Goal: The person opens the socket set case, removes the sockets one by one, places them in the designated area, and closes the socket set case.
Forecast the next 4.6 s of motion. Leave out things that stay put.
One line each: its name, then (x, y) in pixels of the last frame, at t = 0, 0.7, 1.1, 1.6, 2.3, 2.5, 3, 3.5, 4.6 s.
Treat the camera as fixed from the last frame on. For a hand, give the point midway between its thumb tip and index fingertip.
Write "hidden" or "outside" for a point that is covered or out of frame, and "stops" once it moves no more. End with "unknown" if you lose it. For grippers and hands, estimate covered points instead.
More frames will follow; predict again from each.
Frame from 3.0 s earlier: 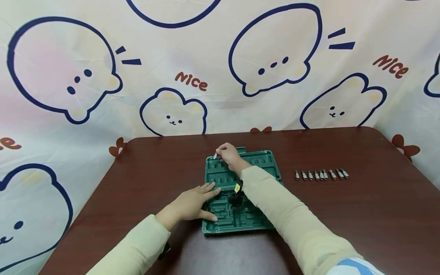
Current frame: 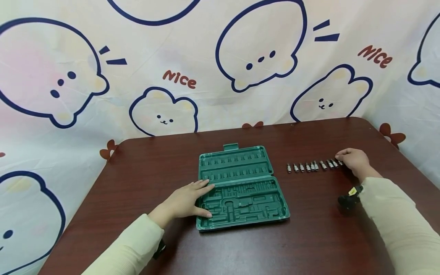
green plastic socket set case: (239, 184) (239, 184) (239, 184) (239, 184) (238, 184) (237, 184) (239, 185) (240, 190) (240, 201)
right hand: (332, 156) (332, 152) (303, 142) (262, 149) (256, 147) (255, 144) (262, 147) (267, 158) (262, 207)

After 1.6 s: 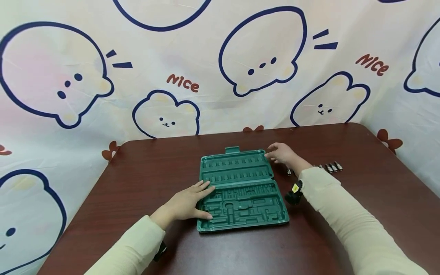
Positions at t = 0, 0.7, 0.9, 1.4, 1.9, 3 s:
green plastic socket set case: (240, 187) (239, 186) (238, 186) (240, 186) (242, 191) (242, 202)
left hand: (210, 202) (209, 202) (209, 190) (202, 151) (202, 164) (234, 218)
right hand: (262, 152) (256, 150) (256, 147) (263, 150) (268, 160) (263, 208)

